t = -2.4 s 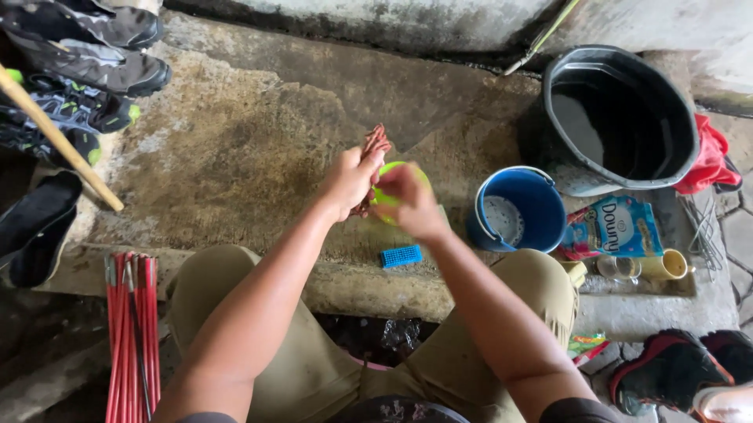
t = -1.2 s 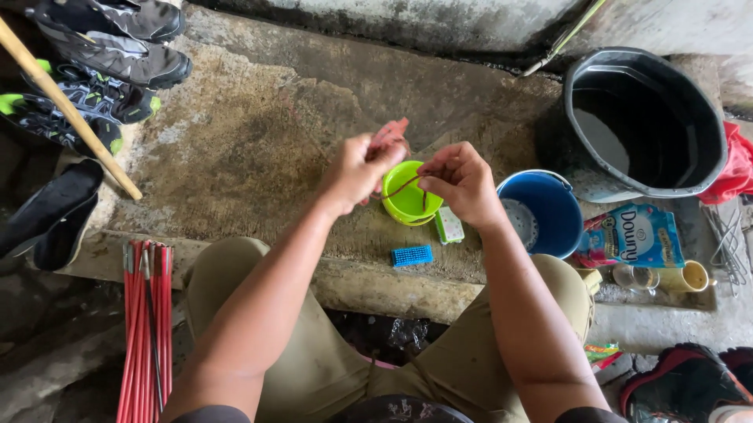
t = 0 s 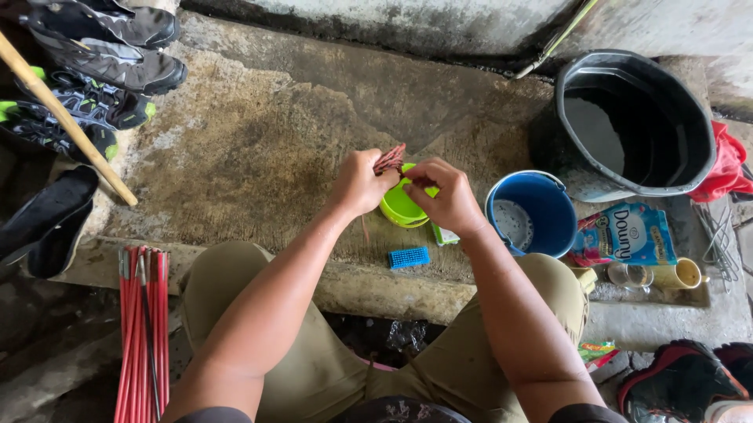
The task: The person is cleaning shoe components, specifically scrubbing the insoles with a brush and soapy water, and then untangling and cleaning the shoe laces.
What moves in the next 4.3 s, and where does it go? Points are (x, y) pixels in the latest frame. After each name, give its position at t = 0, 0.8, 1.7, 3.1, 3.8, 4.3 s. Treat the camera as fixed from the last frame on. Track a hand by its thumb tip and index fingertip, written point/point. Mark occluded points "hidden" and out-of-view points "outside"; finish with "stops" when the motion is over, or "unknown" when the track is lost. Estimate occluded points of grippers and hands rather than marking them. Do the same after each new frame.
bundle of reddish-brown shoelaces: (388, 163) (385, 159) (402, 152) (397, 198) (417, 200) (397, 181)
left hand: (400, 173)/(385, 182) (390, 167)/(381, 176) (403, 139)/(400, 167) (396, 192)/(385, 203) (410, 182)/(409, 193) (395, 153)/(387, 160)
right hand: (409, 184)/(409, 175) (395, 182)/(394, 181) (354, 222)/(352, 205) (401, 203)/(394, 203) (410, 174)/(403, 171) (392, 179)/(395, 181)

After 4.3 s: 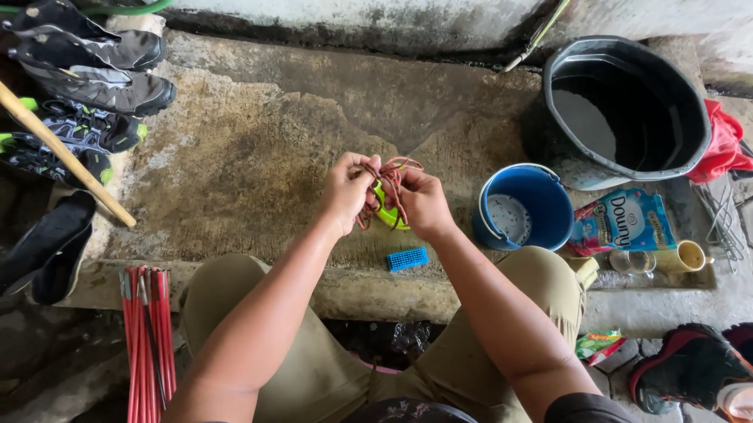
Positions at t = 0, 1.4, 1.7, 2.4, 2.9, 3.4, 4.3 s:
bundle of reddish-brown shoelaces: (386, 184) (369, 183) (377, 179) (383, 181) (382, 187) stops
left hand: (381, 157)/(374, 164) (370, 164)/(372, 179) (378, 163)/(372, 162) (399, 182)/(390, 158) (389, 194)/(390, 184) (385, 190)/(373, 172) (385, 185)/(377, 173)
right hand: (381, 183)/(384, 184) (378, 189)/(372, 178) (389, 176)/(390, 170) (397, 176)/(396, 168) (401, 179)/(405, 162) (394, 179)/(389, 171) (397, 192)/(401, 173)

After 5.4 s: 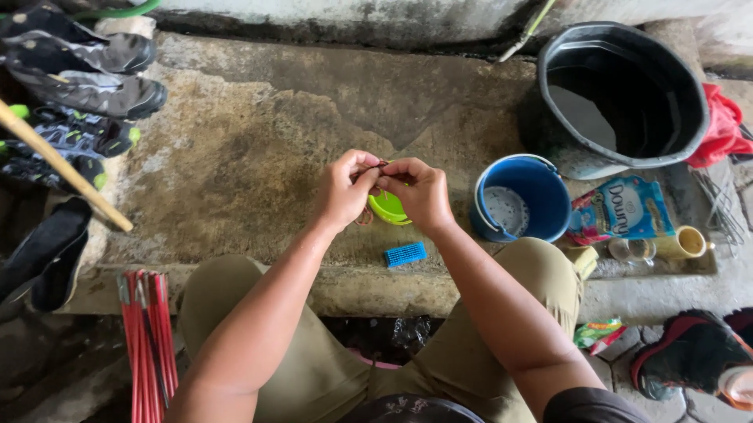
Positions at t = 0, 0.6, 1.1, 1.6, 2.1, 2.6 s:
bundle of reddish-brown shoelaces: (376, 179) (376, 175) (402, 185) (406, 202) (421, 206) outside
left hand: (376, 169)/(377, 162) (379, 170)/(379, 163) (391, 181)/(404, 176) (418, 206)/(407, 212) (421, 164)/(452, 191) (337, 140)/(346, 143)
right hand: (379, 183)/(386, 171) (384, 180)/(389, 173) (418, 158)/(423, 155) (421, 158)/(430, 152) (420, 210)/(419, 172) outside

